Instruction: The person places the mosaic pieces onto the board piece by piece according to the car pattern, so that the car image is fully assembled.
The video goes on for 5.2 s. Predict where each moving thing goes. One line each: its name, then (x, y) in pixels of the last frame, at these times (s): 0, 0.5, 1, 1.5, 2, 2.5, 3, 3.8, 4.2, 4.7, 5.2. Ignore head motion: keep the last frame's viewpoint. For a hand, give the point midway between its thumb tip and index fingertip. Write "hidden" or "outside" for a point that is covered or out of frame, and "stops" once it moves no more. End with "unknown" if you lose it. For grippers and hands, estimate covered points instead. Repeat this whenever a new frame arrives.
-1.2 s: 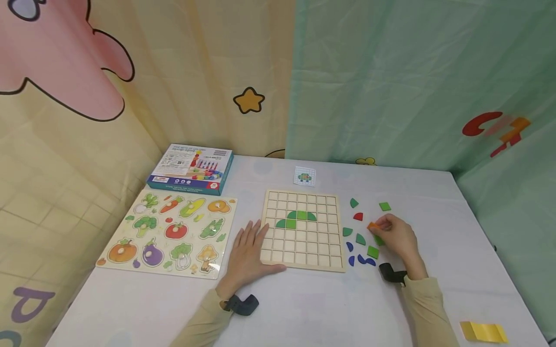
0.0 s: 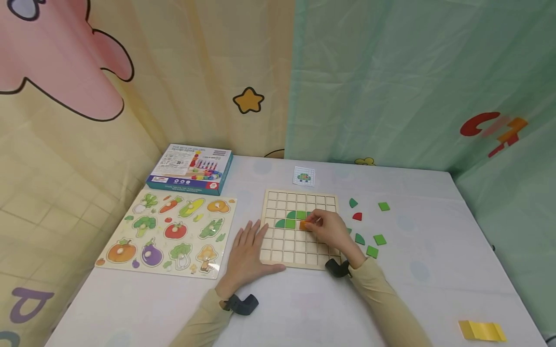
right hand: (305, 226) (300, 225) (301, 224) (301, 224) (301, 224) (301, 225) (338, 215) (359, 219) (360, 221) stops

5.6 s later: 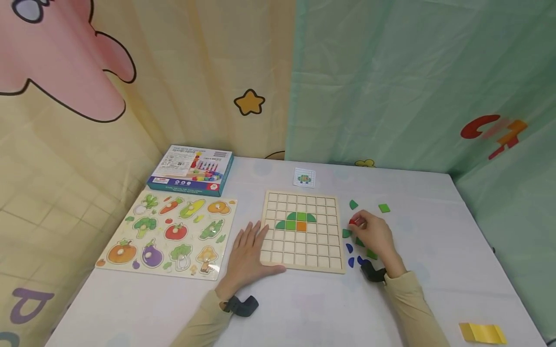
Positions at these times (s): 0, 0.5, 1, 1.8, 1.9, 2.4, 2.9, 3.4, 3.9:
red quarter-circle tile: (354, 222) (328, 226) (312, 226) stops
right hand: (350, 226) (324, 230) (311, 228) (310, 228) (310, 229) (312, 231) (343, 229) (364, 234) (357, 241)

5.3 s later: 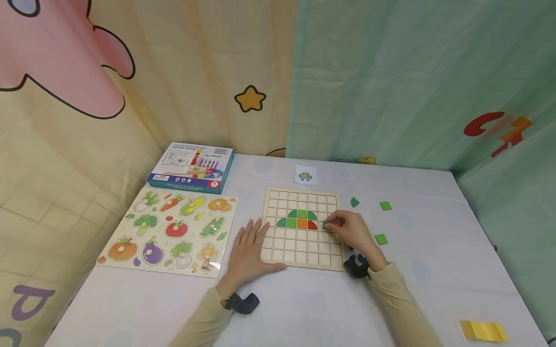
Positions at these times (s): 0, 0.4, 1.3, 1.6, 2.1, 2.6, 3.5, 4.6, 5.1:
dark green quarter-circle tile: (354, 201) (354, 201) (354, 201) (354, 201) (354, 201) (354, 201) (352, 201) (325, 215) (288, 229)
right hand: (325, 226) (322, 225) (322, 226) (323, 227) (328, 229) (365, 218) (355, 204) (325, 219) (288, 233)

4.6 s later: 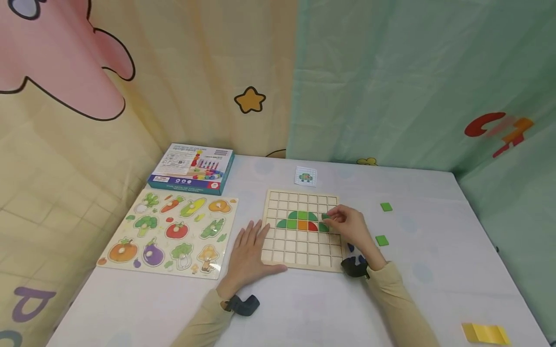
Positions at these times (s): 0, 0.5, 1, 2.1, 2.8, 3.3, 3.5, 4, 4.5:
dark green quarter-circle tile: (325, 216) (289, 230) (279, 231) stops
right hand: (325, 220) (289, 235) (279, 233) (280, 236) (319, 234) (366, 236) (375, 239) stops

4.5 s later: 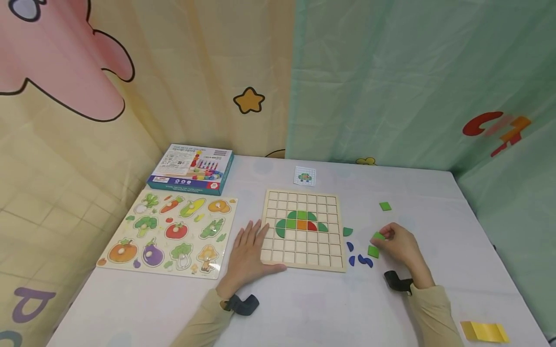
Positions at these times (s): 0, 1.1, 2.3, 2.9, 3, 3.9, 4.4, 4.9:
light green square tile: (379, 237) (334, 232) (291, 233) stops
right hand: (378, 240) (335, 233) (290, 233) (291, 234) (291, 235) (363, 243) (372, 254) (374, 252)

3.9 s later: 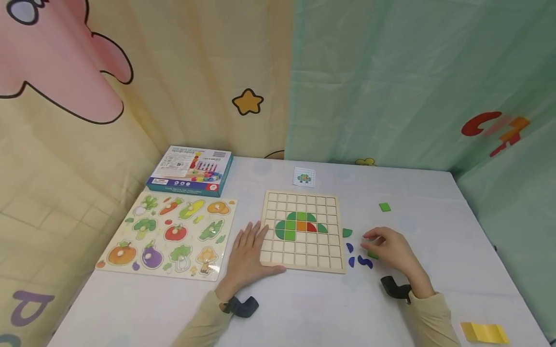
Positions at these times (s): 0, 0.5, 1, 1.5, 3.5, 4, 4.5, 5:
light green square tile: (373, 254) (373, 251) (374, 249) (360, 237) (299, 235) stops
right hand: (362, 244) (372, 255) (374, 253) (359, 240) (300, 237) (321, 230) (379, 205) (381, 208)

